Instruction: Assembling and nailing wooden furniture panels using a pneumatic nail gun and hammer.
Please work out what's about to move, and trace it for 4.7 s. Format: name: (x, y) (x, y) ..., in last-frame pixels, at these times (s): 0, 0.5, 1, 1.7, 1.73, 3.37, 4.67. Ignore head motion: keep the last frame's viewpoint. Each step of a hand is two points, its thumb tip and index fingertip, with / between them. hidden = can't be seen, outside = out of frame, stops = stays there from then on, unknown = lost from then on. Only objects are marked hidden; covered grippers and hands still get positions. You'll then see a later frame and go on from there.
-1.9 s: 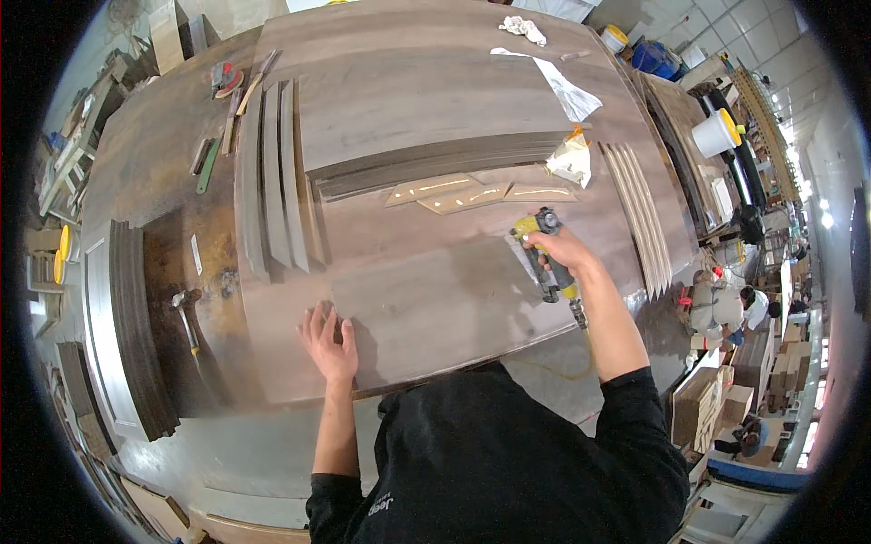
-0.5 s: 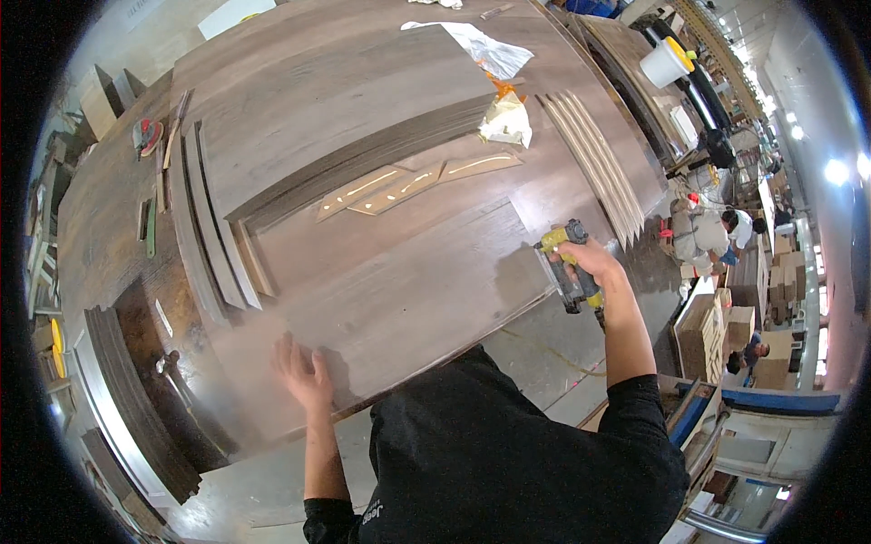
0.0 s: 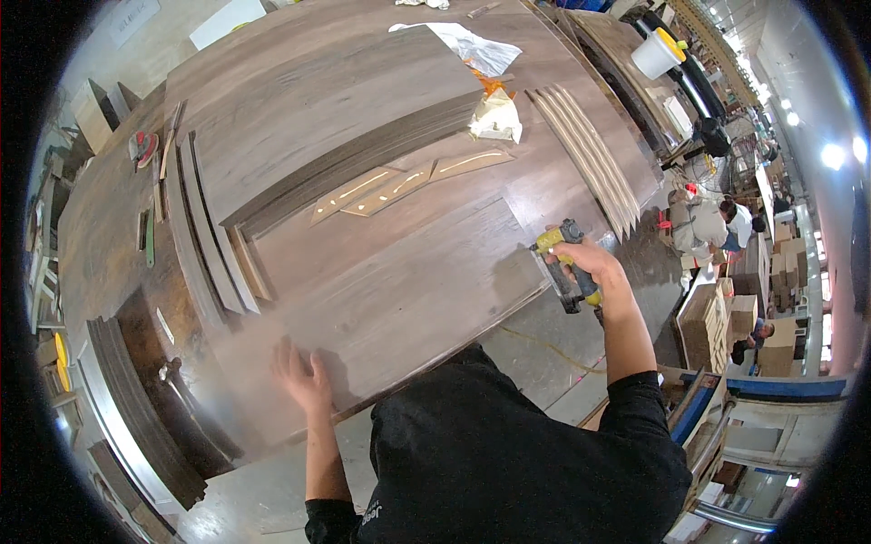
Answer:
yellow pneumatic nail gun: (570, 267) (568, 225) (547, 205) (540, 224) stops
framed wooden door panel: (422, 295) (422, 295) (399, 320) (407, 237) (405, 233) (293, 293) (404, 318)
hammer with black and yellow handle: (193, 408) (193, 408) (193, 408) (193, 408) (193, 408) (193, 408) (258, 361)
left hand: (313, 353)/(293, 345) (315, 357)/(295, 347) (323, 348)/(302, 339) (251, 383)/(212, 364) (244, 391)/(202, 374) (201, 399)/(184, 398) (300, 403)/(268, 374)
right hand: (553, 246)/(547, 246) (552, 216)/(560, 195) (503, 210)/(511, 182) (559, 176)/(545, 173) (562, 180)/(546, 173) (399, 376)/(398, 337) (455, 353)/(449, 365)

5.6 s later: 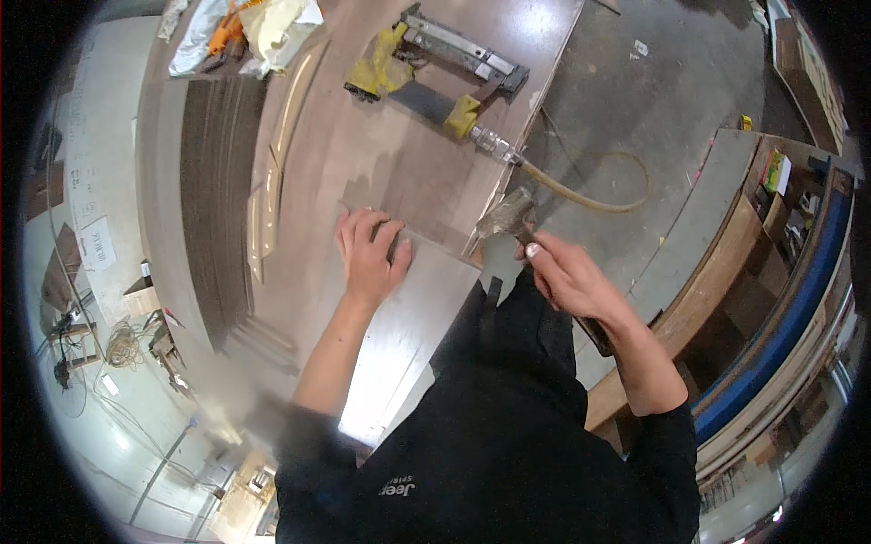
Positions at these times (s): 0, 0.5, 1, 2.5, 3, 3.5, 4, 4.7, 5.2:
framed wooden door panel: (392, 326) (387, 331) (381, 340) (382, 340) (380, 343) (382, 346) (382, 347) (370, 343) (370, 335)
hammer with black and yellow handle: (551, 269) (541, 293) (537, 293) (532, 299) (538, 289) (534, 301) (549, 293) (611, 313) (572, 307)
left hand: (403, 239)/(396, 222) (448, 293)/(442, 280) (449, 290)/(439, 279) (443, 294)/(432, 286) (443, 297)/(432, 289) (440, 300)/(432, 290) (440, 299)/(433, 286) (469, 318)/(464, 298) (463, 281)/(445, 262)
right hand: (535, 245)/(535, 262) (528, 280)/(538, 299) (517, 286)/(528, 293) (510, 294)/(518, 293) (512, 287)/(519, 285) (506, 300)/(517, 298) (524, 283)/(524, 284) (600, 260)/(592, 281) (544, 273)/(545, 277)

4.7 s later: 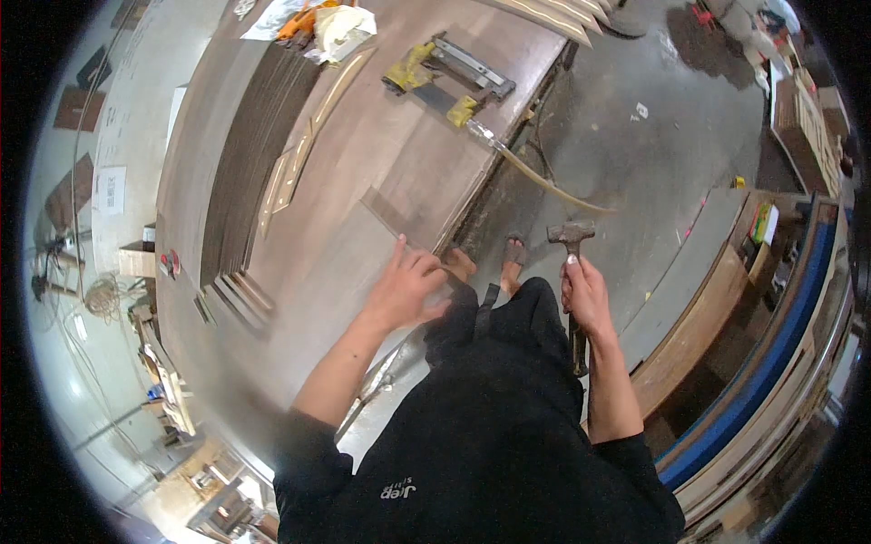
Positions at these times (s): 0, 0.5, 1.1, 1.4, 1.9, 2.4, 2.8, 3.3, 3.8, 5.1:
framed wooden door panel: (347, 306) (349, 299) (351, 282) (344, 275) (360, 283) (368, 275) (363, 275) (361, 280) (361, 279) (324, 323)
hammer with black and yellow handle: (576, 292) (533, 280) (477, 232) (469, 201) (511, 228) (512, 219) (510, 227) (516, 225) (510, 248) (375, 317)
left hand: (443, 302)/(441, 280) (443, 267)/(430, 244) (431, 264)/(394, 206) (432, 271)/(398, 209) (450, 290)/(436, 235) (445, 305)/(436, 248) (442, 306)/(434, 252) (440, 309)/(431, 258) (439, 308)/(429, 255) (452, 326)/(429, 304)
right hand: (569, 256)/(562, 277) (516, 259)/(518, 269) (464, 233)/(471, 247) (474, 219)/(480, 236) (508, 257)/(520, 269) (491, 259)/(502, 267) (483, 269)/(497, 275) (487, 268)/(497, 271) (474, 282)/(486, 286) (439, 247)/(425, 240)

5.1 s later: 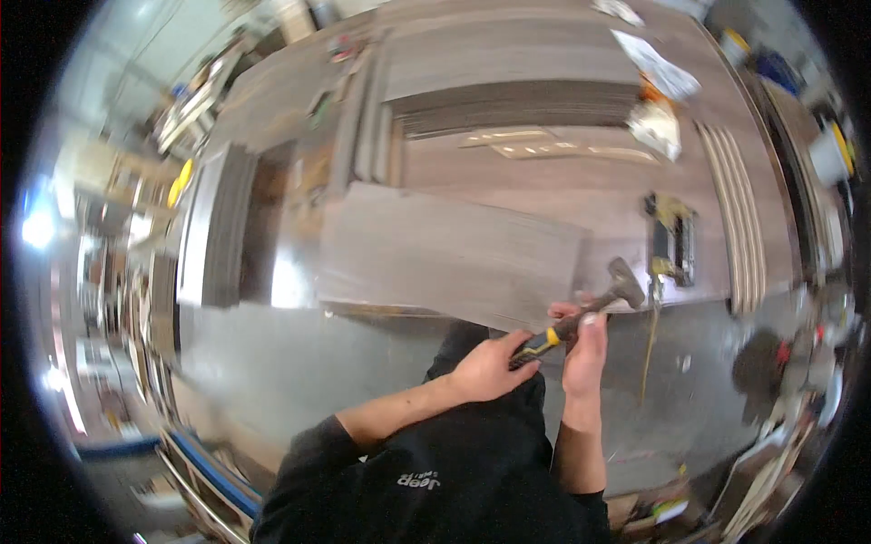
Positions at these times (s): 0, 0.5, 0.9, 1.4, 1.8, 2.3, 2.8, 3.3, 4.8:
framed wooden door panel: (449, 258) (457, 249) (452, 248) (449, 238) (450, 197) (466, 203) (474, 217) (487, 257) (444, 273)
hammer with black and yellow handle: (572, 324) (295, 263) (282, 272) stops
left hand: (533, 363)/(528, 333) (309, 285)/(303, 286) (342, 269)/(334, 258) (284, 237)/(288, 230) (288, 180)/(296, 183) (296, 191)/(299, 196) (339, 230)/(336, 215) (377, 289)/(360, 274) (316, 310)/(323, 308)
right hand: (594, 317)/(586, 302) (564, 328)/(575, 312) (576, 325)/(588, 316) (629, 262)/(640, 250) (615, 208)/(622, 193) (605, 204)/(621, 194) (621, 221)/(625, 213) (611, 270)/(620, 259) (574, 260)/(562, 247)

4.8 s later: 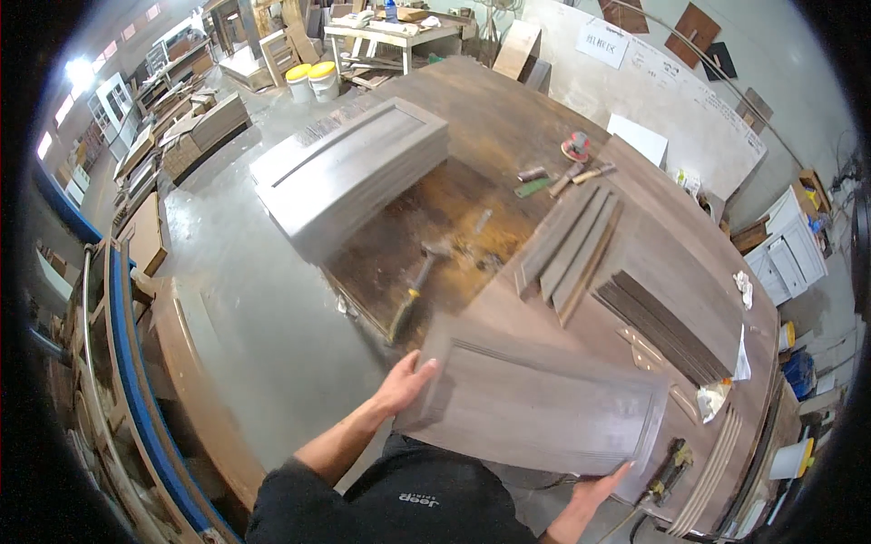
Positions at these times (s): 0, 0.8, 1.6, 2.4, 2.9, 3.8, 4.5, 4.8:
framed wooden door panel: (538, 405) (336, 155) (355, 151) stops
plain flat wooden panel: (674, 292) (674, 292) (674, 292) (674, 292) (674, 292) (618, 426) (590, 430) (590, 430)
left hand: (433, 363)/(421, 353) (271, 190)/(274, 179) (275, 203)/(268, 201) (534, 395)/(540, 370) (536, 400)/(540, 376) (523, 299)/(538, 303) (537, 420)/(547, 402) (582, 446)/(591, 430)
right hand: (632, 459)/(622, 443) (451, 302)/(449, 292) (527, 407)/(536, 402) (663, 472)/(679, 467) (698, 366)/(721, 360) (627, 527)/(630, 515) (658, 529)/(660, 536) (656, 527)/(654, 532)

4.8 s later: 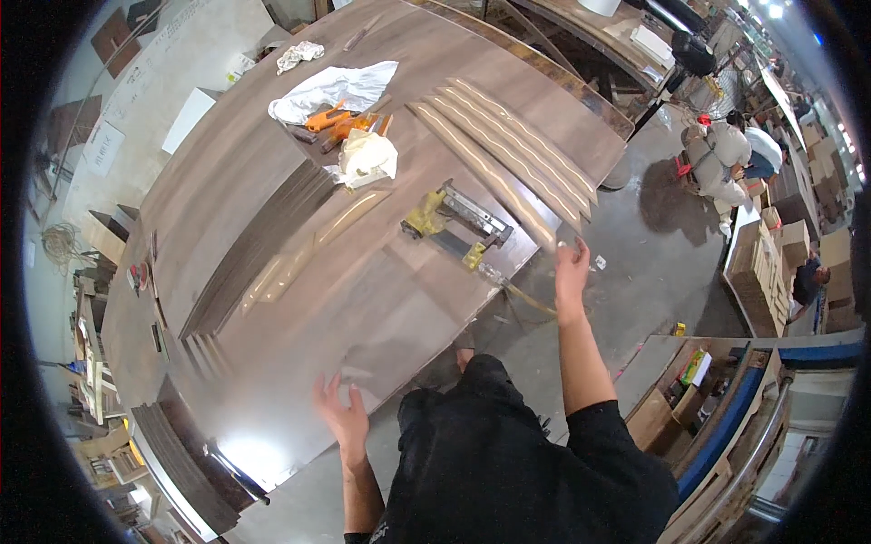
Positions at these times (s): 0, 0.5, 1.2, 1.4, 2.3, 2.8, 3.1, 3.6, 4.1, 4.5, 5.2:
long mitered wooden strip: (487, 173) (485, 181) (296, 396) (315, 376) (323, 317) (324, 331) (311, 343) (306, 354) stops
short mitered wooden strip: (288, 272) (288, 272) (288, 272) (288, 272) (288, 272) (288, 272) (288, 272) (288, 272) (286, 280) (283, 304) (312, 354)
left hand: (353, 388)/(338, 373) (370, 373)/(355, 356) (256, 381)/(246, 373) (268, 407)/(248, 386) (306, 376)/(288, 356) (311, 365)/(295, 346) (267, 390)/(251, 384) (261, 405)/(259, 399) (257, 410)/(250, 403) (256, 407)/(238, 396) (345, 398)/(331, 370)
right hand: (561, 244)/(575, 237) (540, 246)/(536, 245) (449, 408)/(434, 410) (462, 318)/(445, 321) (398, 261)/(403, 246) (406, 250)/(408, 234) (416, 243)/(419, 229) (400, 265)/(402, 250) (328, 263)/(317, 236) (321, 292)/(310, 267) (347, 360)/(346, 327)

